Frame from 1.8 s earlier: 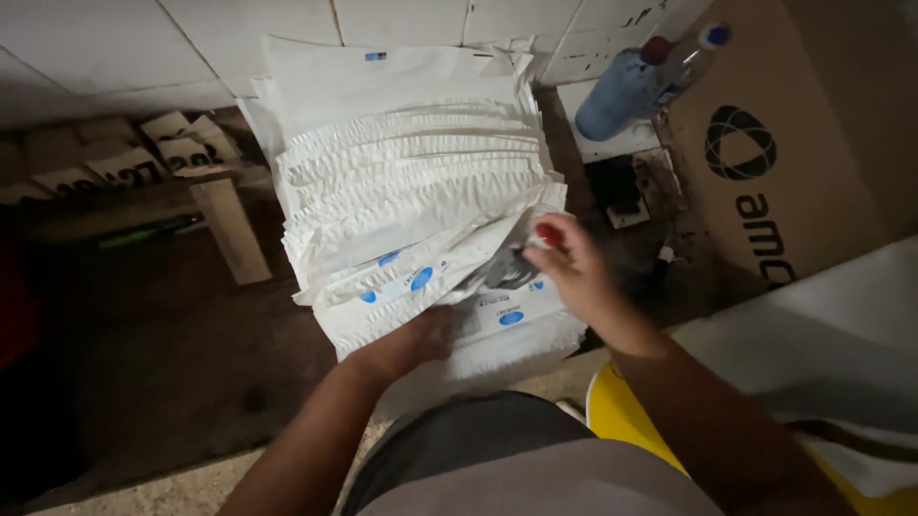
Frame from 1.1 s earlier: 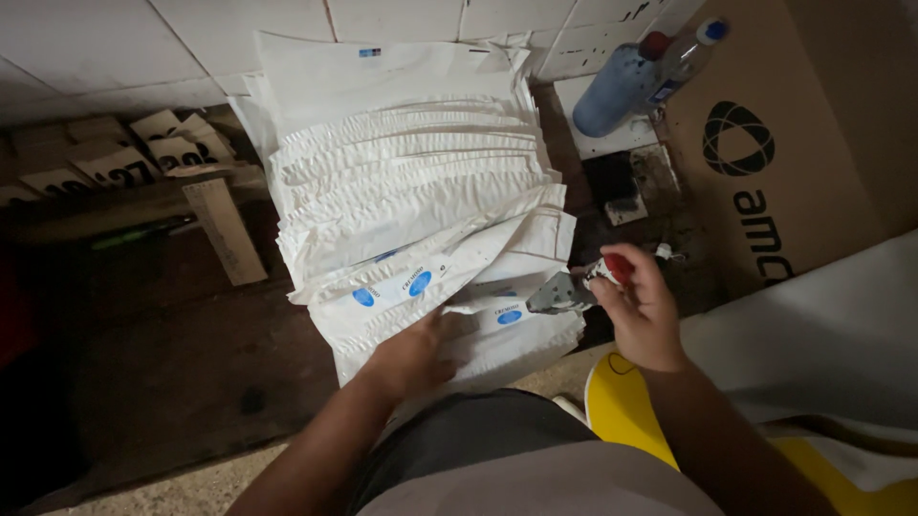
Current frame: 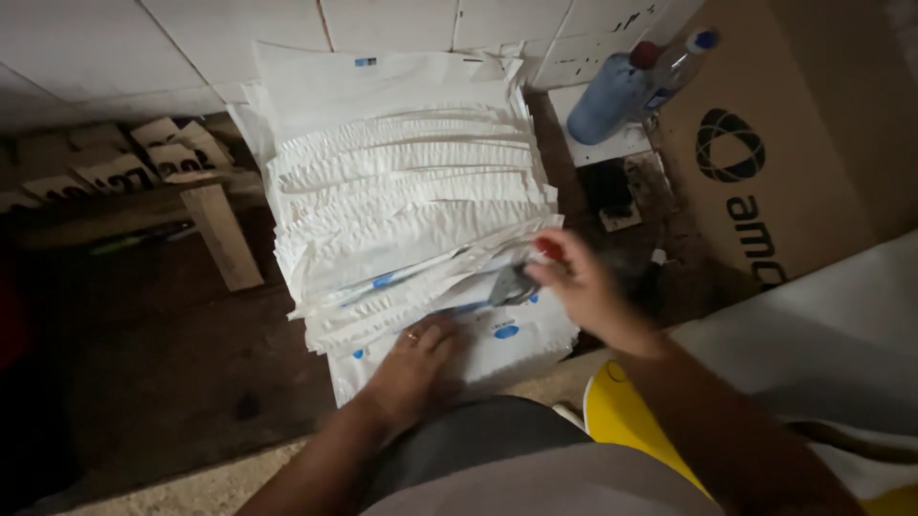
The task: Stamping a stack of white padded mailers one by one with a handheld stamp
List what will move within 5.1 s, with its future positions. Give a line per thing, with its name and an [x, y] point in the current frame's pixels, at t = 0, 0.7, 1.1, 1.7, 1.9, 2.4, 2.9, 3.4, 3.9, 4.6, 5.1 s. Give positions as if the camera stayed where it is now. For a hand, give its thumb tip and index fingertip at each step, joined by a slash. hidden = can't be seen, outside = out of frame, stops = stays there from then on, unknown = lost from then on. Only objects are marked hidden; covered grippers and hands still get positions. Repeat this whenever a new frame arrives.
metal hand stamp with red knob: [524, 272] [626, 186] [635, 170] [528, 281] [523, 265] [482, 245] [529, 219] [501, 271] [512, 233] [495, 286] [590, 202]
white padded mailer: [456, 344] [436, 339] [441, 281] [436, 240] [436, 225] hidden hidden hidden hidden hidden hidden
white padded mailer: hidden hidden hidden [449, 323] [449, 323] [449, 323] [452, 297] [439, 246] hidden hidden hidden
white padded mailer: hidden hidden hidden hidden hidden hidden hidden [450, 326] [456, 309] [444, 248] hidden
left hand: [458, 384]/[464, 338] [432, 353]/[430, 348] [423, 299]/[418, 299] [403, 228]/[392, 232] [402, 202]/[388, 209] [486, 315]/[483, 308] [442, 304]/[439, 300] [434, 254]/[433, 247] [442, 327]/[455, 296] [437, 272]/[434, 257] [444, 345]/[465, 311]
right hand: [532, 269]/[532, 243] [627, 184]/[644, 158] [640, 164]/[659, 139] [529, 288]/[539, 252] [524, 272]/[533, 239] [480, 251]/[483, 217] [545, 204]/[555, 176] [495, 283]/[503, 249] [512, 229]/[526, 200] [486, 297]/[496, 265] [610, 189]/[617, 159]

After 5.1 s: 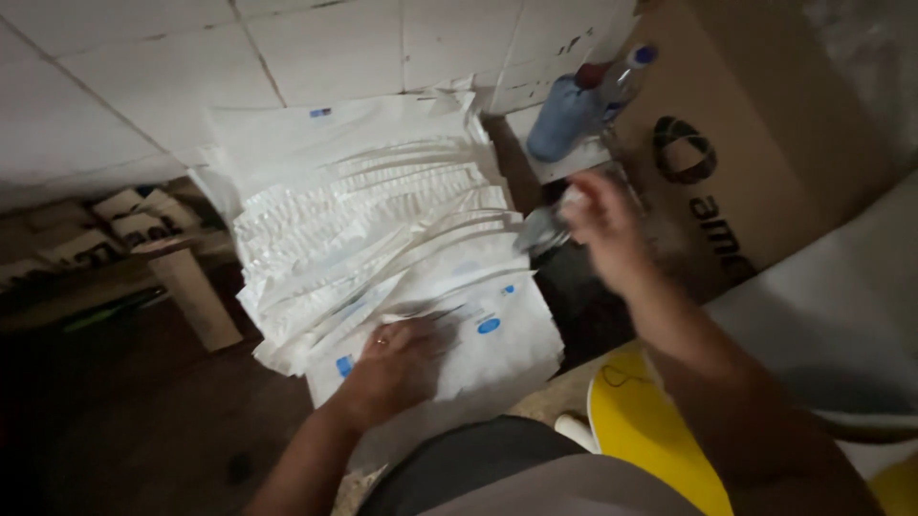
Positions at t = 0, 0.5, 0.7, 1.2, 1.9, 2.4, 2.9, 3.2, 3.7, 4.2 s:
metal hand stamp with red knob: [552, 224] [591, 195] [591, 194] [577, 226] [485, 293] [478, 272] [532, 262] [573, 276] [472, 330] [517, 279]
white padded mailer: [445, 358] [444, 355] [444, 356] [416, 295] [421, 278] hidden hidden hidden hidden hidden
white padded mailer: hidden hidden hidden [439, 367] [439, 367] [439, 367] [440, 363] [438, 329] [422, 299] hidden
left hand: [430, 380]/[447, 343] [432, 370]/[438, 361] [428, 364]/[434, 359] [404, 301]/[404, 292] [400, 286]/[400, 280] [447, 388]/[451, 347] [436, 390]/[447, 351] [430, 350]/[433, 341] [407, 305]/[403, 294] [437, 379]/[440, 346]
right hand: [569, 209]/[573, 179] [597, 194]/[600, 172] [593, 193]/[596, 171] [596, 209]/[608, 185] [493, 292]/[493, 261] [504, 240]/[495, 233] [561, 235]/[544, 226] [606, 252]/[590, 237] [464, 347]/[466, 316] [534, 252]/[522, 240]

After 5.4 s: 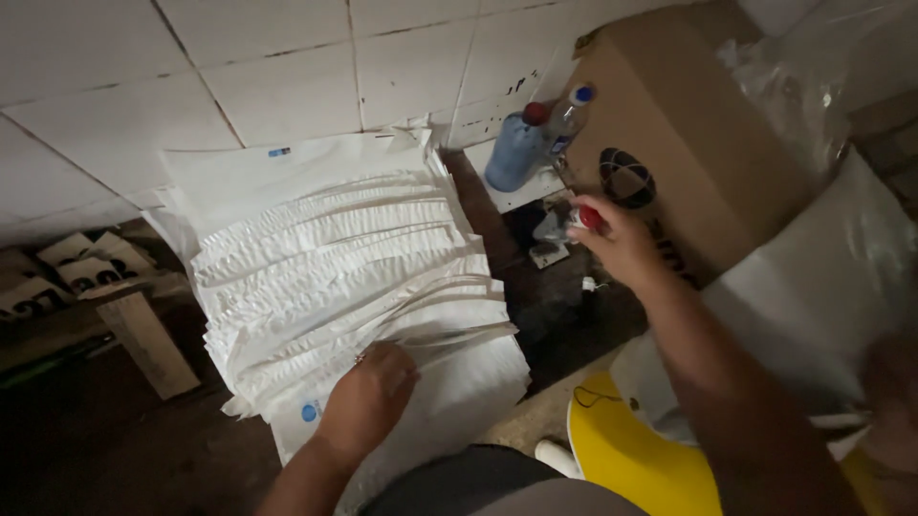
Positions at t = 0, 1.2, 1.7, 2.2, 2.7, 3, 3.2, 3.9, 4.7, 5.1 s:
metal hand stamp with red knob: [567, 224] [545, 214] [446, 331] [426, 303] [457, 259] [557, 206] [553, 215] [553, 206] [448, 303] [447, 282]
white padded mailer: [409, 344] [403, 315] [382, 300] [378, 288] [361, 326] [372, 328] [371, 330] [363, 315] hidden hidden
left hand: [412, 378]/[409, 374] [390, 347]/[381, 334] [374, 296]/[363, 298] [360, 281]/[350, 283] [417, 391]/[411, 349] [428, 369]/[423, 332] [428, 349]/[423, 316] [397, 309]/[395, 298] [386, 345]/[381, 332] [401, 392]/[420, 367]
right hand: [570, 233]/[571, 202] [552, 214]/[551, 187] [449, 343]/[441, 308] [426, 306]/[421, 271] [467, 249]/[468, 211] [560, 206]/[564, 173] [559, 228]/[562, 196] [564, 196]/[572, 168] [448, 283]/[452, 255] [466, 257]/[460, 242]

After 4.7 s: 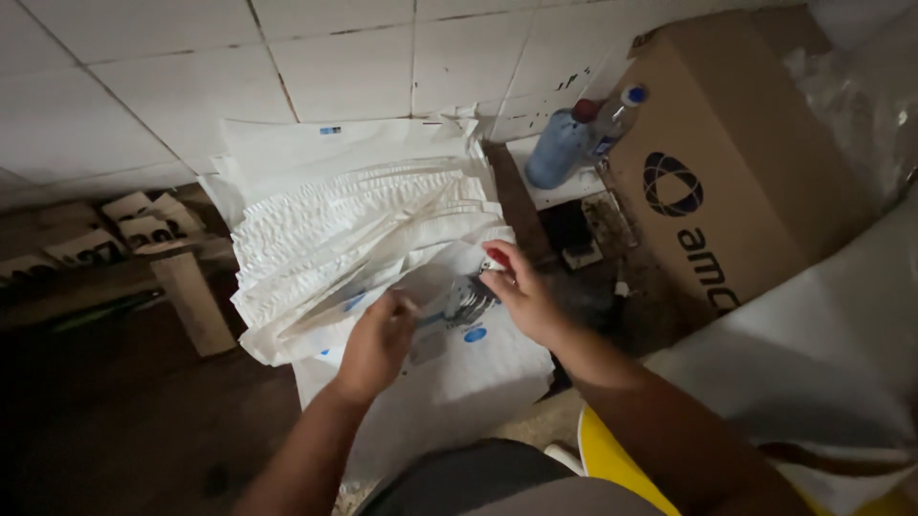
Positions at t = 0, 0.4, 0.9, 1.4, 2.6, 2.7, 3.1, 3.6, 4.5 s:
metal hand stamp with red knob: [478, 290] [479, 269] [523, 278] [468, 324] [469, 328] [473, 336] [472, 312] [602, 220] [584, 215]
white padded mailer: [430, 370] [430, 370] [430, 330] [415, 290] hidden hidden hidden hidden hidden
white padded mailer: hidden hidden hidden [430, 370] [422, 290] [420, 311] hidden hidden hidden
left hand: [414, 325]/[410, 311] [423, 373]/[445, 350] [419, 344]/[424, 338] [413, 311]/[409, 313] [406, 310]/[398, 309] [415, 340]/[406, 324] [418, 409]/[423, 370] [427, 366]/[425, 326] [428, 387]/[424, 356]
right hand: [479, 269]/[486, 242] [500, 246]/[494, 230] [541, 261]/[560, 211] [465, 335]/[467, 302] [464, 341]/[470, 307] [462, 347]/[466, 314] [473, 313]/[475, 282] [610, 220]/[614, 193] [590, 213]/[594, 189]

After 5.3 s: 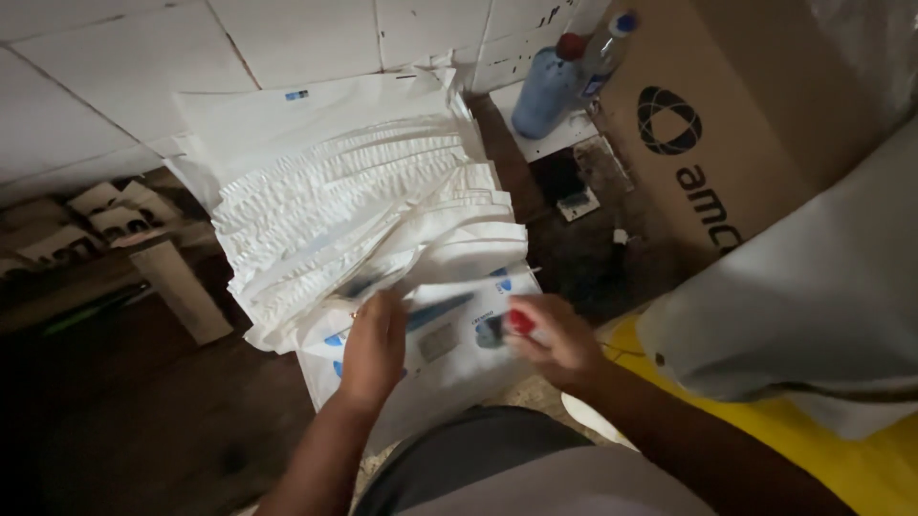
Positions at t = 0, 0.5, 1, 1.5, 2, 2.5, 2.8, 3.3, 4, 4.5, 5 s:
metal hand stamp with red knob: [502, 327] [468, 305] [519, 258] [480, 299] [450, 273] [457, 254] [492, 229] [597, 164] [578, 157] [492, 302] [449, 291]
white padded mailer: hidden [427, 366] [429, 318] [421, 278] [414, 253] [389, 291] [393, 285] hidden hidden hidden hidden
white padded mailer: hidden hidden hidden hidden hidden hidden hidden [432, 333] [425, 324] [390, 287] [396, 270]
left hand: [403, 316]/[400, 318] [427, 384]/[448, 364] [418, 358]/[423, 351] [401, 295]/[398, 292] [381, 252]/[381, 255] [441, 353]/[454, 325] [422, 357]/[435, 313] [411, 364]/[426, 311] [415, 337]/[415, 333] [393, 301]/[396, 310] [406, 318]/[415, 311]
right hand: [504, 339]/[505, 305] [464, 315]/[465, 284] [531, 260]/[535, 222] [485, 310]/[484, 274] [451, 285]/[450, 252] [458, 255]/[454, 223] [502, 228]/[504, 197] [603, 162]/[605, 135] [583, 151]/[592, 121] [506, 300]/[510, 258] [445, 295]/[448, 256]

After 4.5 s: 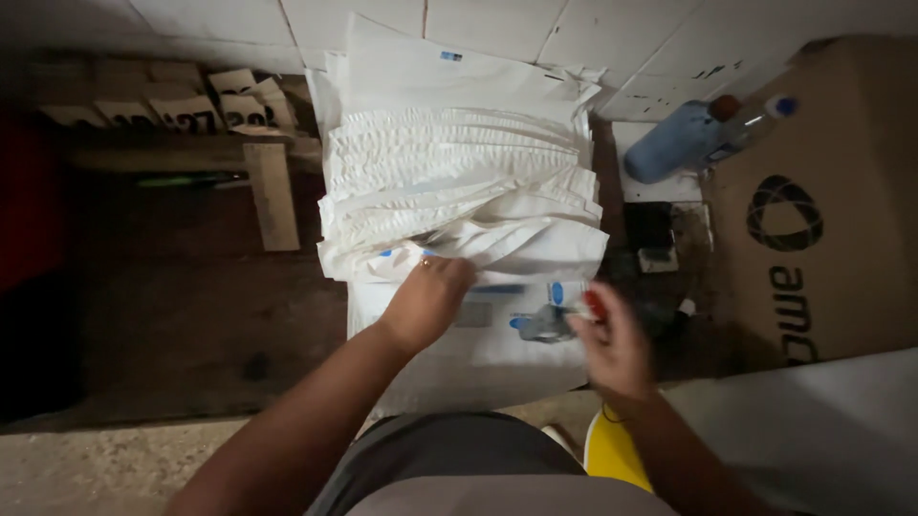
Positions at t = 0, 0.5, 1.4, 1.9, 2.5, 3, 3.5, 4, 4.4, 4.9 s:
metal hand stamp with red knob: [559, 318] [526, 291] [610, 340] [637, 358] [707, 228] [688, 221] [688, 252] [537, 304] [541, 297] [593, 293]
white padded mailer: [466, 265] [479, 252] hidden hidden hidden hidden hidden hidden hidden hidden
white padded mailer: [466, 341] [466, 341] [466, 341] [466, 341] [466, 341] [471, 330] [479, 316] [490, 258] [470, 276] hidden
white padded mailer: hidden hidden hidden hidden hidden hidden hidden [482, 344] [482, 344] [491, 318]
left hand: [463, 279]/[462, 289] [470, 300]/[480, 297] [458, 319]/[483, 285] [462, 342]/[475, 296] [445, 349]/[459, 294] [441, 359]/[465, 305] [461, 318]/[463, 318] [458, 277]/[460, 275] [475, 364]/[495, 331] [481, 332]/[481, 323]
right hand: [575, 322]/[595, 284] [519, 293]/[538, 258] [604, 329]/[609, 292] [632, 331]/[627, 311] [709, 233]/[729, 208] [694, 221]/[708, 196] [710, 247]/[734, 228] [526, 314]/[546, 287] [538, 302]/[548, 270] [616, 283]/[633, 262]

